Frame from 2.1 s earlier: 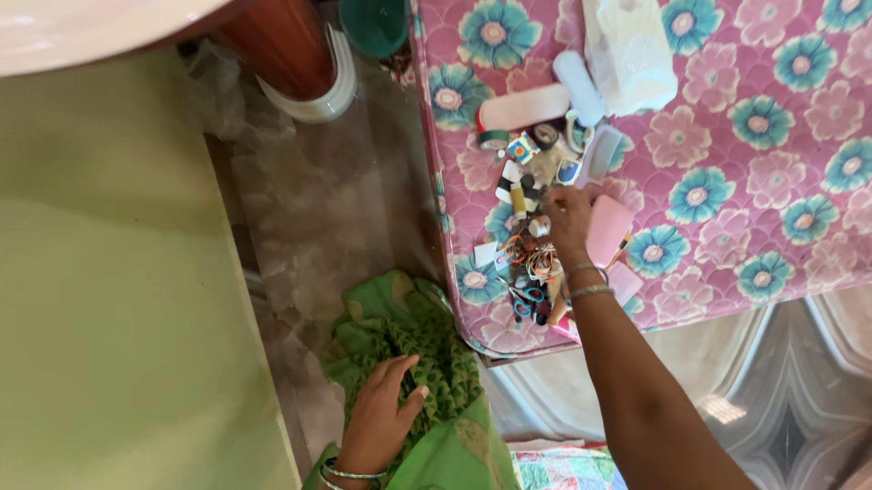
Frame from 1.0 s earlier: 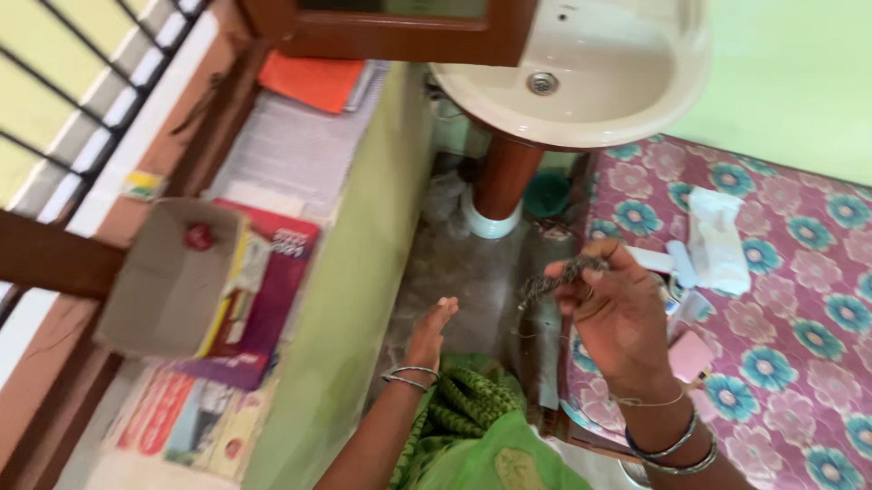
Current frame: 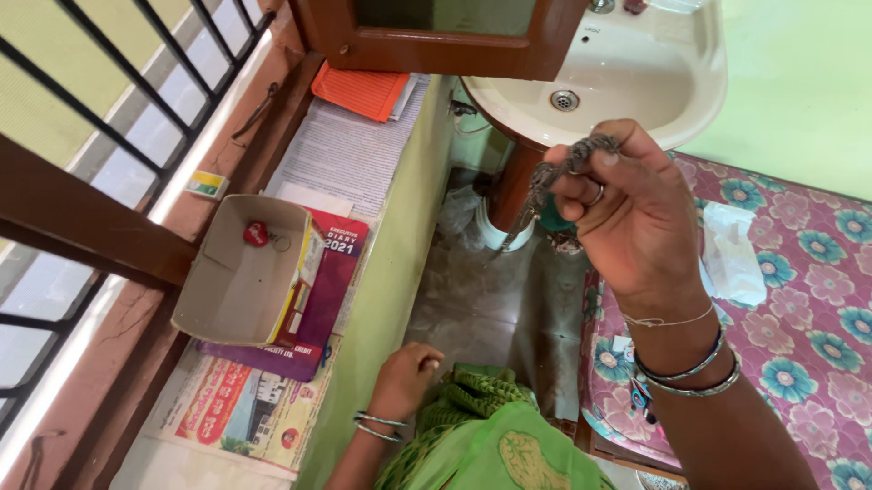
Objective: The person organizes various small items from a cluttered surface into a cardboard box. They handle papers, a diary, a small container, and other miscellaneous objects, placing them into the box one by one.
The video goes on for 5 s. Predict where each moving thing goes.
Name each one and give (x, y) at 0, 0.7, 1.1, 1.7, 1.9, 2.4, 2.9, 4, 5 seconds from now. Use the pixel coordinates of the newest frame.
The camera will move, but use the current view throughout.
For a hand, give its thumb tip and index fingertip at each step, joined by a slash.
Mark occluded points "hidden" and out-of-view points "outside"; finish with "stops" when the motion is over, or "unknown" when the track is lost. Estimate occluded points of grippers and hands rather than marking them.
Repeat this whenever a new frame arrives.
dark tangled chain: (552, 174) (221, 165) (320, 259) stops
yellow thread spool: (447, 371) (447, 371) (447, 371) (447, 371) (447, 371) (447, 371) (447, 371) (550, 334) (612, 303)
left hand: (434, 362)/(437, 356) (433, 377)/(436, 357) (433, 382)/(432, 361) (467, 378)/(470, 351) (477, 363)/(481, 337) (459, 331)/(468, 309) (443, 346)/(440, 332) (539, 339)/(538, 330) (597, 309)/(597, 304)
right hand: (608, 155)/(600, 144) (225, 127)/(229, 120) (320, 214)/(316, 204) (547, 349)/(544, 349) (579, 387)/(575, 386) (518, 362)/(517, 363) (467, 323)/(462, 320) (556, 334)/(545, 325) (650, 358)/(649, 333)

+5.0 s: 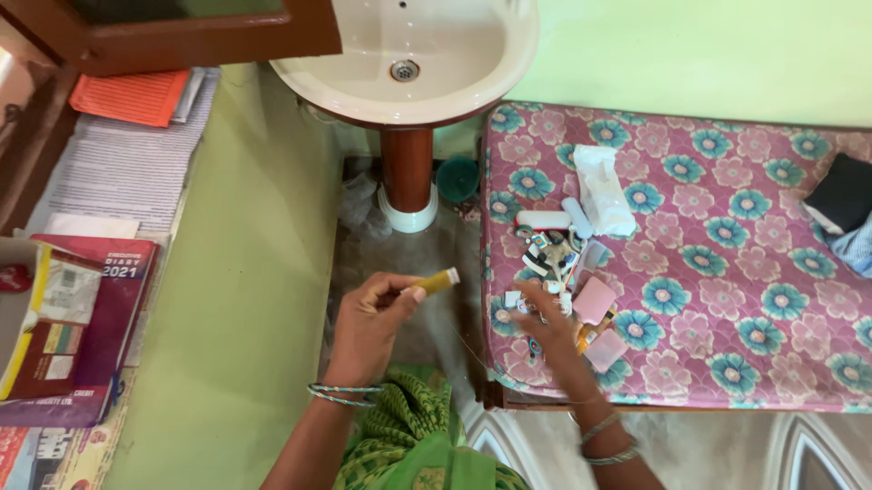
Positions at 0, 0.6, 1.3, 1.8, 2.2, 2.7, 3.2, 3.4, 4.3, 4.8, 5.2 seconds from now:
yellow thread spool: (436, 283) (350, 309) (260, 301) (259, 295) (244, 280) (292, 270) (379, 272) (423, 308) (538, 228) (538, 187) (545, 179)
left hand: (417, 295)/(420, 288) (321, 321)/(329, 309) (241, 312)/(246, 300) (231, 310)/(236, 298) (230, 289)/(236, 274) (289, 280)/(289, 269) (357, 275)/(362, 270) (409, 297)/(412, 291) (530, 227)/(535, 217) (526, 187)/(533, 165) (536, 173)/(542, 152)
right hand: (525, 328)/(524, 300) (367, 354)/(358, 360) (275, 368)/(284, 379) (265, 341)/(278, 342) (268, 328)/(281, 340) (315, 316)/(326, 329) (378, 323)/(383, 334) (438, 294)/(444, 302) (575, 214)/(568, 233) (581, 193)/(575, 207) (584, 177)/(581, 193)

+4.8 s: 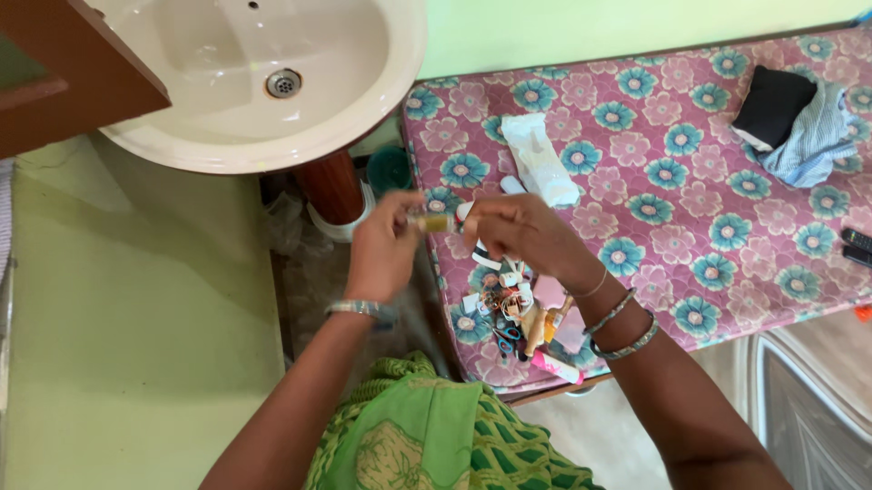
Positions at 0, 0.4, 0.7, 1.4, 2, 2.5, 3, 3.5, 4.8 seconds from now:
yellow thread spool: (433, 223) (441, 209) (447, 201) (467, 224) (462, 205) (473, 224) (471, 256) (473, 262) (470, 212)
left hand: (420, 227)/(422, 199) (429, 206)/(431, 178) (432, 196)/(425, 169) (445, 214)/(438, 182) (447, 209)/(438, 179) (446, 224)/(442, 196) (447, 242)/(446, 208) (454, 249)/(456, 215) (447, 231)/(443, 190)
right hand: (478, 229)/(475, 246) (477, 210)/(481, 224) (480, 195)/(487, 203) (489, 205)/(490, 205) (494, 267)/(491, 268) (491, 272)/(487, 268) (485, 253)/(476, 245) (510, 226)/(508, 225) (503, 286)/(494, 280)

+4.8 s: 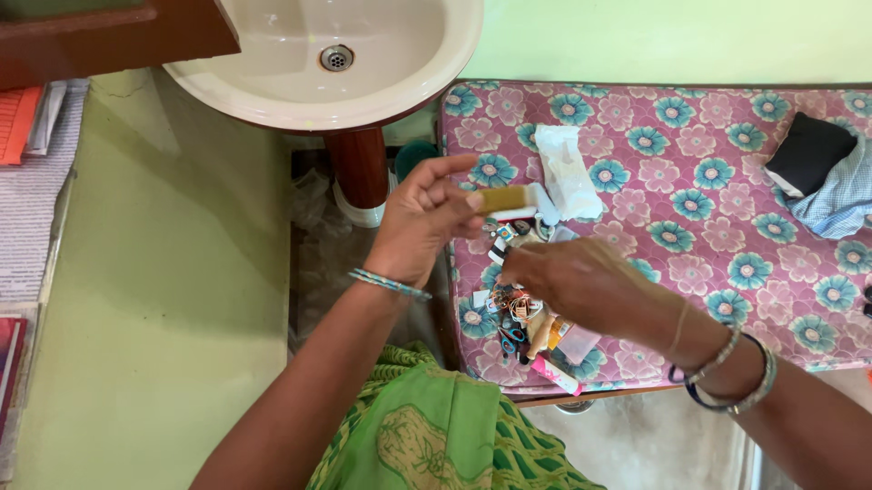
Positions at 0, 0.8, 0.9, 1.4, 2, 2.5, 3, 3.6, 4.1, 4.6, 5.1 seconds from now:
yellow thread spool: (503, 199) (492, 224) (508, 242) (494, 233) (510, 258) (484, 244) (488, 266) (475, 255) (459, 243) (481, 270) (475, 287)
left hand: (479, 213)/(480, 176) (474, 228)/(469, 189) (480, 241)/(480, 200) (473, 235)/(473, 209) (482, 259)/(489, 240) (468, 250)/(467, 222) (479, 273)/(473, 210) (457, 262)/(463, 231) (441, 251)/(442, 233) (457, 275)/(461, 262) (464, 284)/(470, 270)
right hand: (525, 274)/(517, 267) (512, 283)/(506, 275) (514, 281)/(506, 272) (507, 303)/(499, 296) (536, 240)/(524, 244) (561, 243)/(556, 220) (506, 258)/(492, 243) (520, 248)/(505, 249) (491, 300)/(475, 308) (543, 240)/(521, 243) (529, 258)/(515, 270)

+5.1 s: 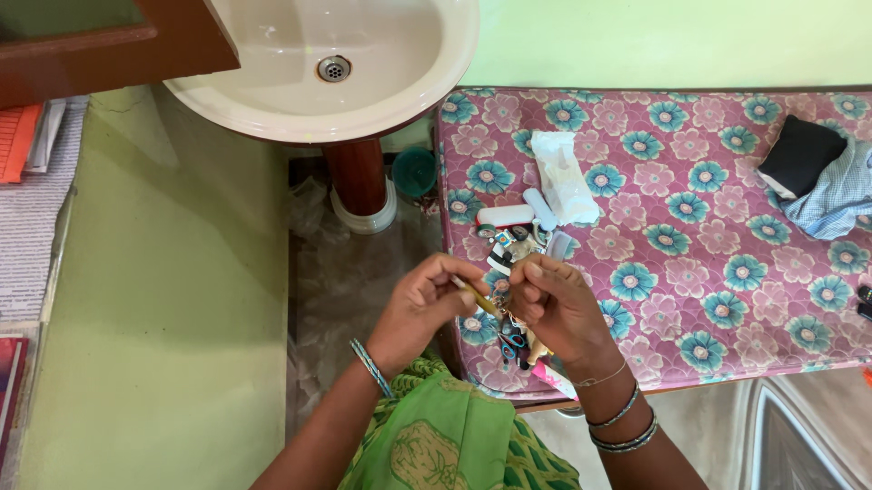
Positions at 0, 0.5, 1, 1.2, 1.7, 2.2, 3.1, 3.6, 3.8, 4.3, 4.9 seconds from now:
yellow thread spool: (478, 298) (417, 276) (333, 276) (307, 306) (263, 339) outside hidden hidden hidden hidden hidden
small brown hair clip: hidden hidden hidden hidden hidden hidden hidden (505, 301) (505, 301) (505, 301) (553, 367)
left hand: (468, 295)/(473, 280) (422, 267)/(421, 265) (319, 279)/(315, 270) (295, 315)/(292, 305) (247, 355)/(244, 342) outside (390, 399)/(394, 353) (463, 356)/(464, 326) (466, 351)/(466, 323) (464, 351)/(465, 325) (429, 388)/(432, 363)
right hand: (533, 269)/(518, 281) (529, 375)/(524, 390) (480, 276)/(455, 249) (465, 274)/(472, 273) (388, 285)/(381, 266) (204, 395)/(195, 360) (407, 404)/(401, 370) (502, 413)/(501, 398) (516, 374)/(517, 363) (505, 322)/(517, 316) (557, 351)/(558, 353)

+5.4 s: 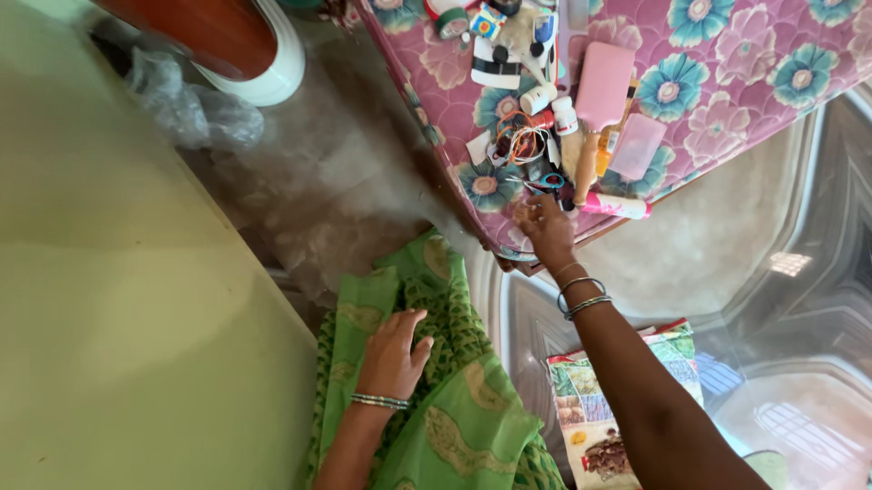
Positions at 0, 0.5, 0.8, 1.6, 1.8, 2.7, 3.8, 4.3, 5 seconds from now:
small brown hair clip: (523, 214) (503, 211) (503, 211) (503, 211) (503, 211) hidden hidden hidden hidden
orange string: (519, 139) (519, 139) (504, 152) (654, 135) (675, 120) (492, 347) outside outside outside
thin metal bangle: hidden hidden hidden hidden hidden (477, 381) outside outside outside
left hand: (429, 340)/(421, 311) (426, 314)/(420, 287) (427, 304)/(420, 278) (455, 300)/(447, 276) (468, 264)/(462, 240) (440, 400)/(495, 356) outside outside outside
right hand: (520, 220)/(530, 203) (508, 182)/(517, 175) (514, 160)/(519, 160) (725, 158)/(752, 90) (764, 180)/(807, 92) (678, 362)/(689, 301) outside outside outside

